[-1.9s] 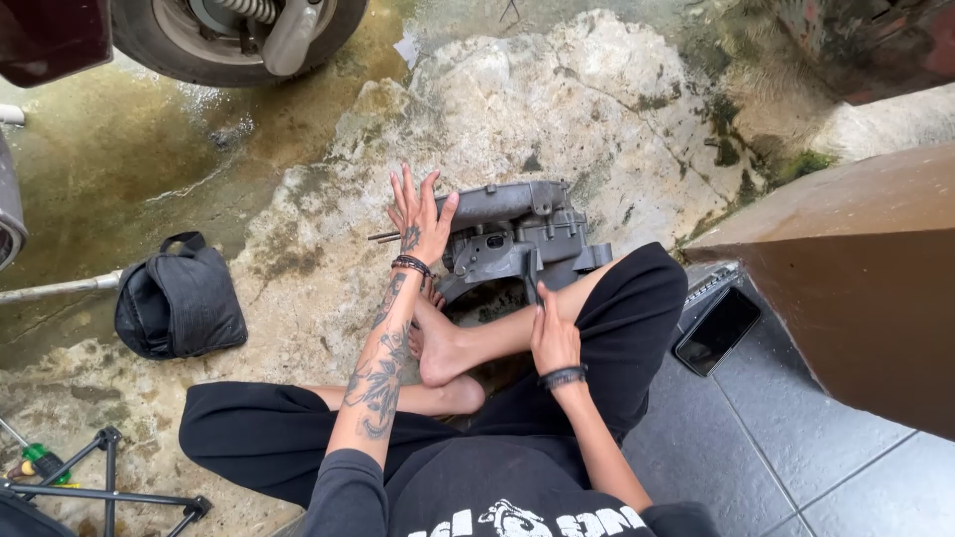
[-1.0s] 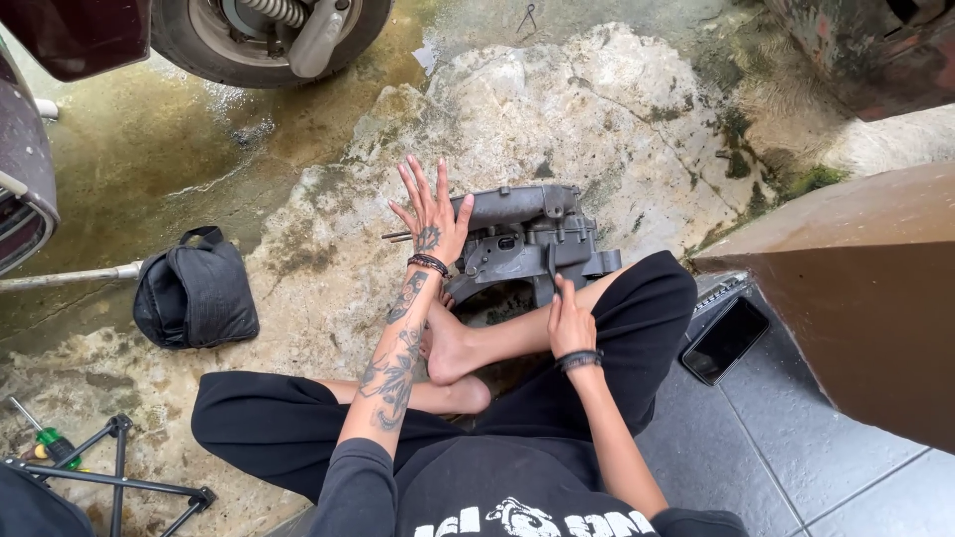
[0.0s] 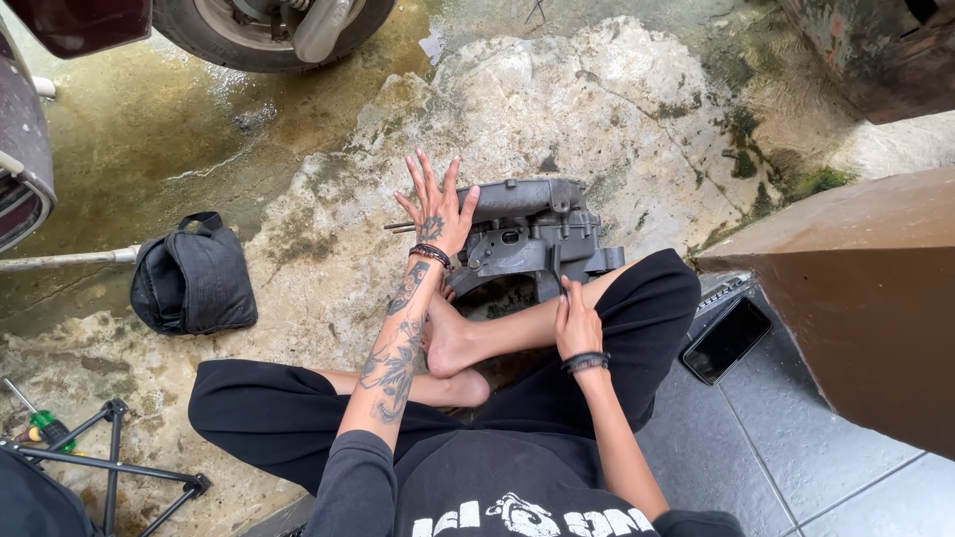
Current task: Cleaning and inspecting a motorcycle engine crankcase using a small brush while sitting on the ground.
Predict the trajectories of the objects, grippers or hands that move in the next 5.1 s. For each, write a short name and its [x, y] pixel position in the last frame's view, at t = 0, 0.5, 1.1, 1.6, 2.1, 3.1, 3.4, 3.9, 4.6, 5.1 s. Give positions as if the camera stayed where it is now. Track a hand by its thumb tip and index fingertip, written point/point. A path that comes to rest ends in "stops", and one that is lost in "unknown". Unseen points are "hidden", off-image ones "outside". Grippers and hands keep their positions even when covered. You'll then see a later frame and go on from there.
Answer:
small black brush: [558, 265] [559, 253] [557, 261] [564, 283] [546, 311] [497, 279] [577, 258] [556, 273] [552, 257] [574, 261]
right hand: [563, 297]/[560, 278] [564, 282]/[562, 263] [564, 292]/[559, 274] [571, 300]/[567, 286] [555, 309]/[554, 299] [522, 285]/[517, 280] [596, 276]/[595, 272] [570, 293]/[568, 281] [566, 276]/[566, 269] [586, 280]/[585, 274]

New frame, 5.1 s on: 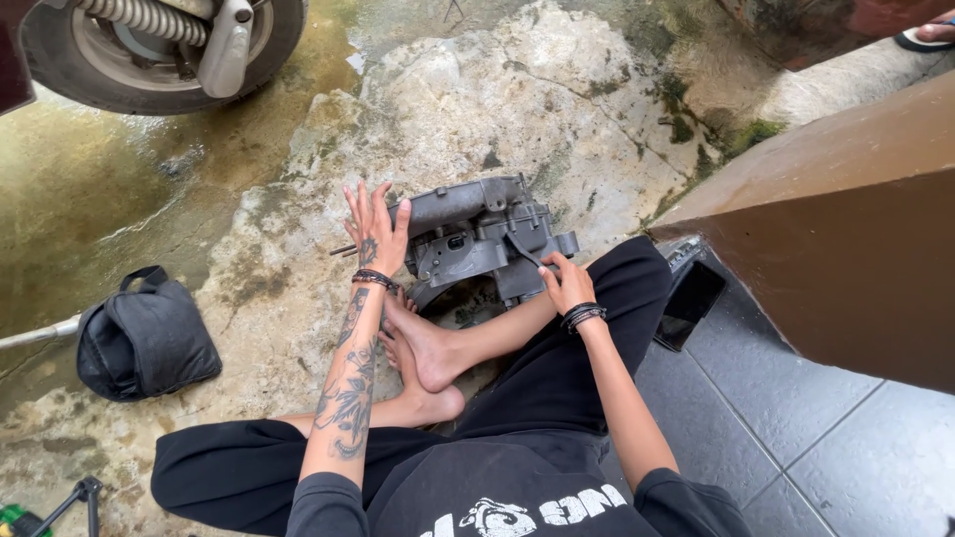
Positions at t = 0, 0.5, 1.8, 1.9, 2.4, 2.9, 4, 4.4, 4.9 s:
small black brush: [527, 252] [679, 309] [451, 266] [450, 262] [446, 262] [458, 240] [504, 235] [532, 224] [568, 257]
left hand: [406, 201]/[389, 186] [404, 200]/[389, 186] [401, 199]/[388, 185] [400, 199]/[388, 185] [399, 198]/[387, 186] [403, 200]/[388, 188] [405, 199]/[389, 189] [404, 199]/[389, 189] [416, 205]/[420, 184]
right hand: [541, 268]/[540, 263] [670, 326]/[682, 338] [478, 295]/[462, 276] [479, 294]/[463, 276] [476, 291]/[458, 271] [498, 239]/[481, 241] [517, 240]/[513, 237] [557, 231]/[557, 232] [574, 280]/[574, 262]

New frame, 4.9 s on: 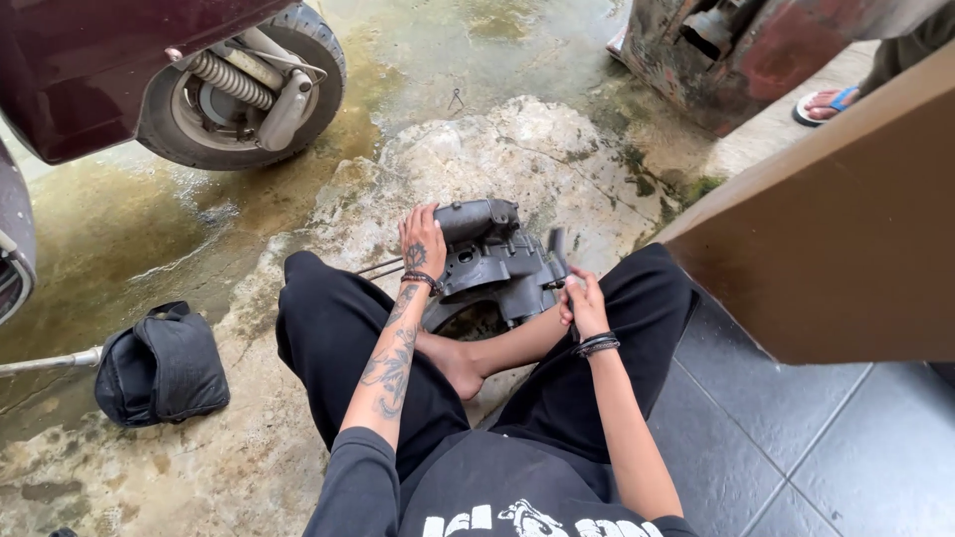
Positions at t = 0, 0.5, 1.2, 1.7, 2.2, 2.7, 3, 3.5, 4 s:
grey metal engine crankcase: [485, 260] [486, 263] [480, 254] [478, 244] [478, 237] stops
small black brush: [563, 261] [613, 254] [537, 267] [517, 266] [514, 265] [523, 254] [521, 253] [531, 250] [523, 237]
left hand: [434, 221]/[437, 205] [456, 225]/[441, 208] [440, 197]/[437, 216] stops
right hand: [570, 280]/[568, 267] [609, 277]/[607, 261] [541, 290]/[544, 273] [526, 286]/[523, 271] [521, 288]/[513, 268] [527, 269]/[523, 255] [525, 272]/[522, 256] [534, 267]/[533, 251] [525, 252]/[523, 244]

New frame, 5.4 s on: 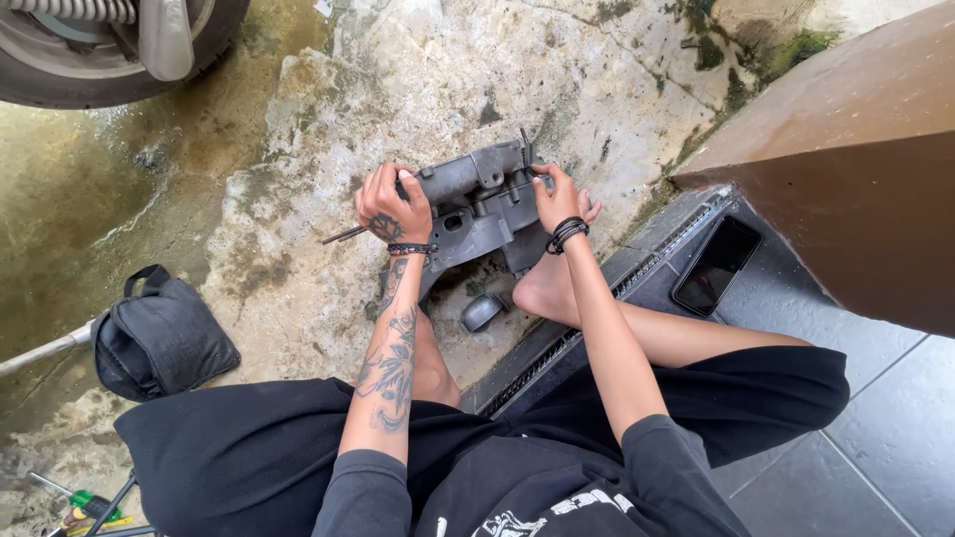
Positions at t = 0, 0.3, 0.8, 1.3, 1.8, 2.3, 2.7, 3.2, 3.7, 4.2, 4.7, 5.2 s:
small black brush: [530, 164] [531, 192] [530, 219] [545, 216] [545, 190] [534, 212] [518, 234] [519, 210] [546, 206] [535, 204] [537, 189] [541, 190]
right hand: [537, 175]/[531, 166] [539, 214]/[538, 199] [537, 234]/[531, 213] [540, 237]/[536, 217] [552, 210]/[555, 200] [530, 229]/[535, 218] [521, 260]/[519, 243] [534, 228]/[522, 205] [553, 228]/[544, 211] [544, 225]/[538, 209] [547, 211]/[542, 199] [551, 212]/[545, 199]

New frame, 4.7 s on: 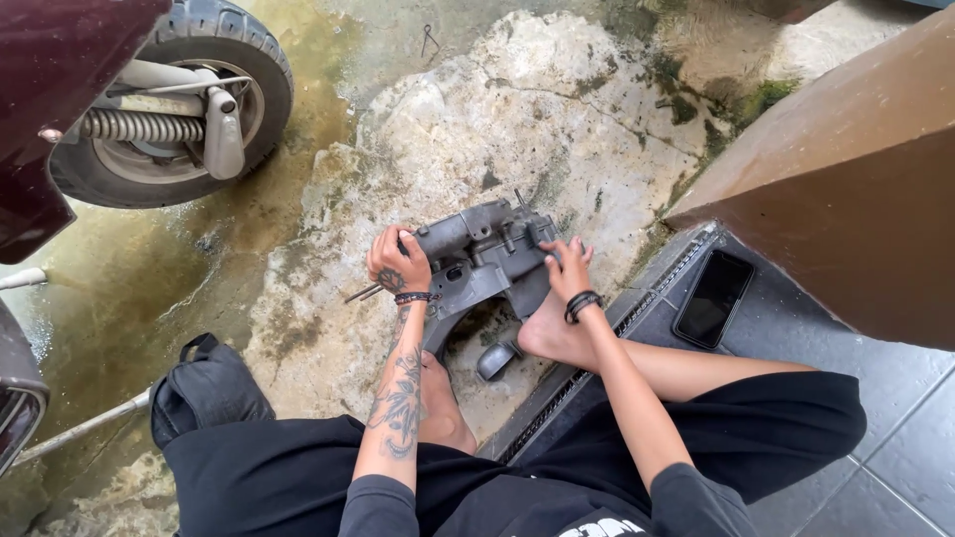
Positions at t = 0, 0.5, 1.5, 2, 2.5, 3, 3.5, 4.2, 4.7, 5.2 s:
small black brush: [537, 240] [539, 240] [521, 260] [529, 228] [527, 255] [510, 254] [511, 263] [530, 243] [525, 248] [559, 224]
right hand: [548, 259]/[542, 248] [551, 260]/[544, 248] [536, 277]/[529, 266] [537, 246]/[535, 237] [536, 275]/[527, 257] [517, 280]/[511, 261] [522, 267]/[518, 249] [546, 245]/[564, 261] [550, 255]/[545, 260] [574, 246]/[571, 234]

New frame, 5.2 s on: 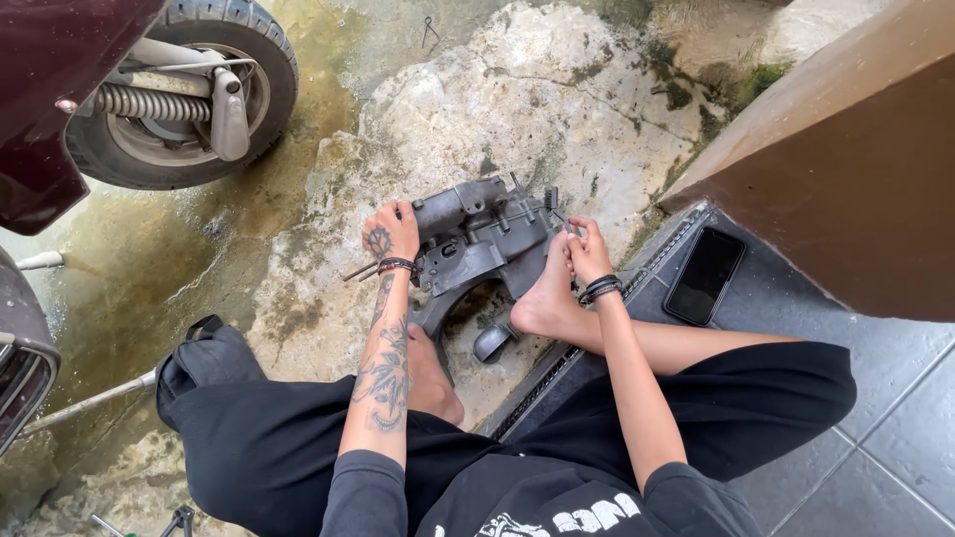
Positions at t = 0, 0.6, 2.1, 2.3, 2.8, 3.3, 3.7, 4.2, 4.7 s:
small black brush: [558, 212] [519, 203] [545, 202] [546, 211] [546, 207] [542, 206] [544, 204] [550, 225] [534, 238]
right hand: [573, 234]/[570, 222] [529, 217]/[524, 209] [548, 215]/[546, 207] [548, 230]/[544, 223] [552, 215]/[550, 212] [547, 221]/[546, 217] [548, 218]/[548, 213] [571, 233]/[563, 228] [532, 254]/[530, 239]

